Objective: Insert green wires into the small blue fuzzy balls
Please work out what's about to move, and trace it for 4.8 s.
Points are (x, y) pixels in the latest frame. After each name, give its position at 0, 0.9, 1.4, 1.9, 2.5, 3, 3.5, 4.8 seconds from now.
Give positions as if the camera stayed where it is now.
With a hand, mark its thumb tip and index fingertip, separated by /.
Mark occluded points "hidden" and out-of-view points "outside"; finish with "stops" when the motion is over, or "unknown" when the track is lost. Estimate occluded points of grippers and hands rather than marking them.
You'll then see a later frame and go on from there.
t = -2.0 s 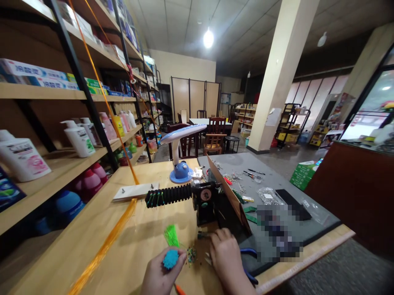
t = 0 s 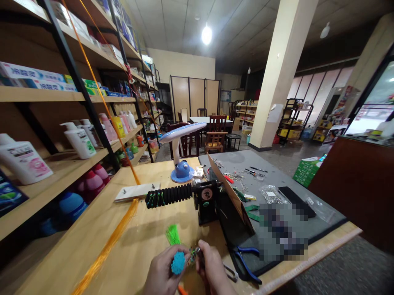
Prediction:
blue fuzzy flower ornament: (178, 263) hidden hidden (165, 279) (157, 280) (153, 281) outside outside
dark lighter: (201, 259) (209, 239) (204, 234) (209, 233) stops
right hand: (199, 236)/(196, 267) (206, 237)/(209, 239) (204, 241)/(204, 230) (183, 268)/(176, 269) (185, 274)/(180, 271) (185, 277)/(178, 277) (183, 285)/(178, 285) (173, 293)/outside

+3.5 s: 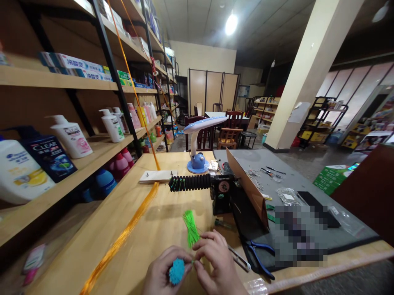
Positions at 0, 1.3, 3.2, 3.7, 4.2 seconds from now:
blue fuzzy flower ornament: (177, 271) (170, 284) hidden hidden (167, 269)
left hand: (192, 263)/(192, 266) (187, 270)/(186, 273) unknown
right hand: (200, 264)/(196, 262) (193, 268)/(190, 273) outside/(168, 291) (195, 277)/(186, 276) (215, 269)/(208, 265)

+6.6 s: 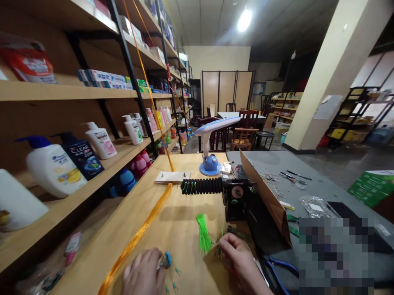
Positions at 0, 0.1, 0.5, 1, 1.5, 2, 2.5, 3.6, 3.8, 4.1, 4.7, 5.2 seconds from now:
dark lighter: (235, 231) (235, 231) (235, 231) (232, 229) (226, 233) (222, 228) (222, 228) (222, 228) (222, 227) stops
thin green wire: (218, 239) (218, 241) (219, 236) (218, 238) (217, 225) (219, 219) (221, 218) stops
left hand: (158, 265)/(162, 261) (165, 264)/(169, 249) (225, 255)/(218, 245) (222, 234)/(217, 231) (214, 220)/(211, 218) (219, 216)/(213, 213) (220, 215)/(215, 213) stops
right hand: (220, 238)/(224, 248) (218, 239)/(223, 248) (214, 243)/(220, 250) (239, 234)/(232, 230) (229, 217)/(218, 235) (225, 212)/(218, 230) (221, 213)/(216, 229) (223, 213)/(217, 229) (223, 213)/(217, 228) (224, 215)/(217, 230) (222, 214)/(216, 228) (222, 212)/(213, 228)

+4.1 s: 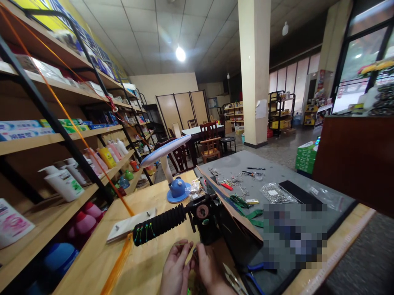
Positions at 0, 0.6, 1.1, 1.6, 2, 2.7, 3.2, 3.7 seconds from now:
dark lighter: (195, 257) (194, 257) (194, 257) (195, 257) (194, 257) (194, 257) (202, 252) hidden
left hand: (190, 244)/(187, 243) (190, 244)/(186, 243) (190, 245)/(186, 243) (191, 245)/(187, 243) (191, 246)/(187, 243) (190, 245)/(186, 243) (187, 250)/(184, 246) (187, 258)/(184, 255)
right hand: (198, 241)/(192, 265) (197, 242)/(192, 264) (195, 239)/(189, 265) (196, 240)/(190, 266) (196, 242)/(190, 265) (196, 240)/(189, 266) (198, 241)/(195, 255) (206, 252)/(207, 247)

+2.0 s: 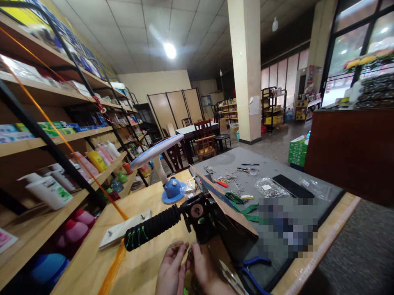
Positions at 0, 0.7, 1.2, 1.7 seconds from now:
dark lighter: (190, 256) (190, 257) (198, 251) hidden
left hand: (186, 246)/(182, 243) (185, 245)/(182, 243) (183, 250)/(180, 246) (184, 258)/(180, 255)
right hand: (192, 241)/(187, 264) (192, 239)/(185, 265) (194, 240)/(192, 254) (203, 250)/(204, 245)

